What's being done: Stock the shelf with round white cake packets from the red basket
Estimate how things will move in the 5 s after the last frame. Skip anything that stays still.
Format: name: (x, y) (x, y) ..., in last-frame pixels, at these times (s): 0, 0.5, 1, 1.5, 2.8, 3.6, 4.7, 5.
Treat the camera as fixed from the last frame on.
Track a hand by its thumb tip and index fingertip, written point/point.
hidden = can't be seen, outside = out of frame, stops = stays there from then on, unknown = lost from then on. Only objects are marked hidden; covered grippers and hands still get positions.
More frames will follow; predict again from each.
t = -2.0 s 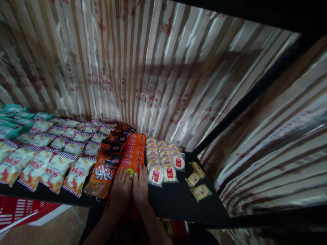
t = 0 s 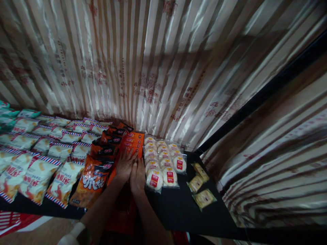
left hand: (135, 161)/(138, 152) (136, 161)/(137, 152) (136, 161)/(137, 153) (132, 158)/(134, 151) (130, 158)/(133, 151) (127, 161)/(133, 152) (135, 160)/(134, 153) (133, 160)/(133, 153)
right hand: (136, 164)/(137, 158) (133, 173)/(138, 163) (131, 179)/(137, 167) (130, 178)/(135, 167) (128, 180)/(134, 168) (127, 188)/(130, 175) stops

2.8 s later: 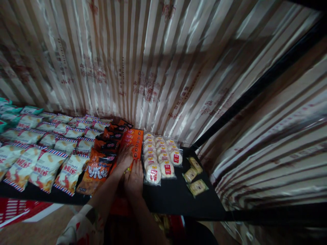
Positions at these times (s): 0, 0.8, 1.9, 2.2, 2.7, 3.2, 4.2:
left hand: (131, 152)/(134, 146) (128, 155)/(134, 147) (135, 154)/(134, 148) (134, 154)/(133, 148) (133, 157)/(135, 152) stops
right hand: (129, 171)/(135, 161) (128, 179)/(132, 167) (128, 181)/(131, 169) (128, 181)/(131, 169) (129, 180)/(131, 169) (154, 174)/(153, 165) (147, 147)/(148, 141)

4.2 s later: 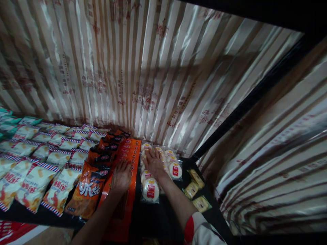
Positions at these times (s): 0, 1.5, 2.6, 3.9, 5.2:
left hand: (129, 171)/(132, 164) (144, 183)/(148, 177) (160, 191)/(161, 180) (159, 191)/(161, 179) (161, 196)/(170, 187)
right hand: (144, 159)/(146, 151) (145, 158)/(146, 151) (143, 157)/(145, 148) (161, 158)/(160, 151) (168, 157)/(168, 150)

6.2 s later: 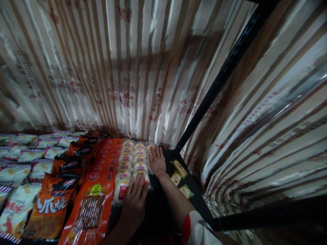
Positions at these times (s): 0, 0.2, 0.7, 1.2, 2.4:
left hand: (142, 194)/(149, 183) (142, 194)/(149, 184) (143, 194)/(148, 185) (131, 210)/(134, 193) (127, 230)/(132, 212)
right hand: (151, 155)/(151, 148) (151, 155)/(152, 148) (150, 163)/(151, 154) (142, 190)/(140, 177) (134, 220)/(134, 203)

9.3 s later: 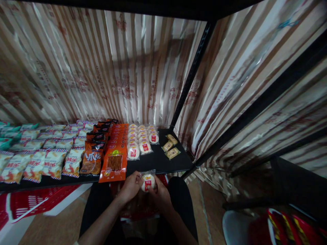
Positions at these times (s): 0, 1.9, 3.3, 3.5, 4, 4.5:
round white cake packet with red label: (148, 182) (157, 139) stops
left hand: (142, 179)/(143, 180) (154, 142)/(156, 138) (155, 148)/(157, 145) (155, 148)/(157, 145) (155, 150)/(157, 145) (155, 155)/(158, 152)
right hand: (150, 186)/(151, 175) (160, 140)/(161, 140) (160, 144)/(161, 143) (160, 145)/(163, 141) (159, 143)/(160, 139) (159, 151)/(157, 145)

